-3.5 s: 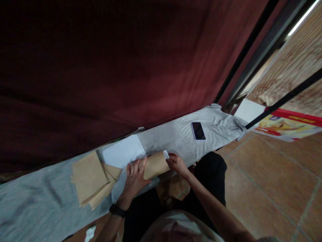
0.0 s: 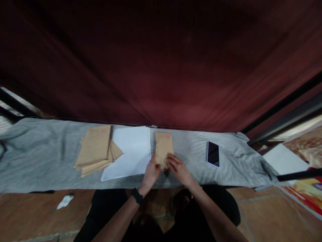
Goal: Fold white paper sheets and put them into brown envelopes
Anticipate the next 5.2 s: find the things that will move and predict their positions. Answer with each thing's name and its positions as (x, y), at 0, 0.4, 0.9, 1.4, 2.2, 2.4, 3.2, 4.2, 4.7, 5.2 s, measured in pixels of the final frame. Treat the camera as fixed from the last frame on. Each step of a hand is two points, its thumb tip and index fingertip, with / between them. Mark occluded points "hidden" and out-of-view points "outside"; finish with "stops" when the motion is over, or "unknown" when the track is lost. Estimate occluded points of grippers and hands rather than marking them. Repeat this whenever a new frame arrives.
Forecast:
left hand: (159, 167)/(158, 155) (173, 160)/(174, 151) (164, 148)/(161, 141) (170, 143)/(171, 137) (167, 168)/(167, 157) (165, 171)/(165, 161) (160, 169)/(165, 164) (171, 147)/(173, 140) (170, 151)/(172, 144) (169, 172)/(170, 161)
right hand: (171, 165)/(166, 160) (170, 169)/(165, 160) (169, 167)/(164, 160) (168, 167)/(164, 160) (173, 169)/(168, 162) (172, 169)/(168, 162) (171, 169)/(166, 162) (173, 167)/(168, 166) (174, 171)/(168, 164) (175, 171)/(168, 166)

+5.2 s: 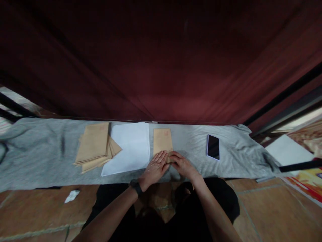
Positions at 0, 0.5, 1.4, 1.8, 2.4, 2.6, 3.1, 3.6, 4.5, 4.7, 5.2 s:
stack of white paper sheets: (130, 147) (130, 147) (130, 147) (129, 140) (123, 142) (123, 141) (124, 149) stops
left hand: (168, 166)/(169, 156) (158, 164)/(163, 160) (154, 156)/(156, 157) (152, 151)/(152, 152) (141, 152)/(142, 152) (145, 153)/(146, 153) (163, 163)/(164, 152) (163, 159)/(161, 148) (161, 156)/(163, 148) (169, 149)/(171, 141) (171, 136)/(172, 130)
right hand: (174, 165)/(167, 160) (172, 162)/(168, 159) (164, 170)/(160, 161) (166, 169)/(160, 161) (167, 169)/(160, 160) (165, 168)/(160, 161) (167, 162)/(164, 153) (172, 153)/(173, 145) (166, 165)/(168, 154) stops

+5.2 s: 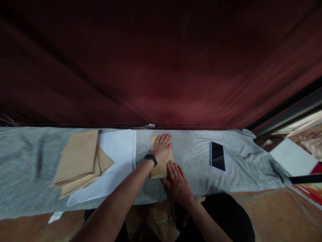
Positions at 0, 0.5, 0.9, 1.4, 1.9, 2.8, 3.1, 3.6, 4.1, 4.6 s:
brown envelope: (162, 158) (162, 153) (162, 154) (163, 156) (162, 156) (162, 158) (162, 157) (163, 157) (163, 155) (175, 151)
left hand: (171, 144)/(172, 137) (168, 160)/(171, 151) (164, 183)/(167, 170) (154, 190)/(159, 173) (162, 195)/(166, 179) (159, 195)/(157, 178) (159, 194)/(159, 177) (157, 190)/(156, 177) unknown
right hand: (165, 180)/(167, 165) (171, 174)/(167, 165) (172, 173)/(167, 164) (157, 191)/(156, 176) (167, 191)/(163, 176) (166, 192)/(166, 176) (163, 191)/(163, 177) (168, 188)/(170, 174) (168, 184)/(168, 173) (177, 169)/(173, 175)

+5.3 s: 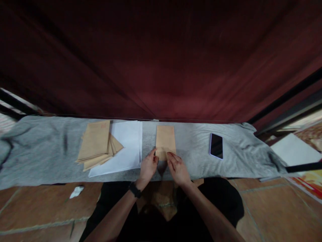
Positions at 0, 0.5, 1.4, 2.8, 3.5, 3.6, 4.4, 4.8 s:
left hand: (155, 157)/(156, 150) (171, 158)/(173, 150) (171, 139)/(174, 134) (159, 175)/(159, 162) (166, 173)/(172, 160) (165, 173)/(171, 160) (159, 173)/(159, 160) (168, 172)/(171, 160)
right hand: (168, 162)/(165, 156) (163, 171)/(164, 160) (164, 171)/(164, 158) (170, 170)/(173, 159) (168, 170)/(166, 159) (167, 170)/(166, 159) (171, 169)/(174, 158) (173, 168)/(174, 159)

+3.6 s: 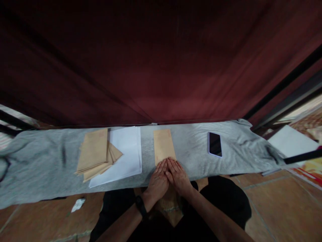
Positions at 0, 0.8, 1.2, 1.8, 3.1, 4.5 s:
brown envelope: (164, 146) (164, 147) (163, 146) (164, 147) (181, 138) (192, 144)
left hand: (166, 176)/(171, 163) (160, 177)/(159, 164) (169, 175)/(171, 163) (163, 176)/(162, 163) (161, 176)/(161, 163) (150, 172)/(148, 160)
right hand: (167, 173)/(166, 162) (172, 172)/(174, 161) (173, 170)/(174, 161) (173, 170)/(172, 160) (192, 146)/(191, 151) (193, 156)/(194, 152)

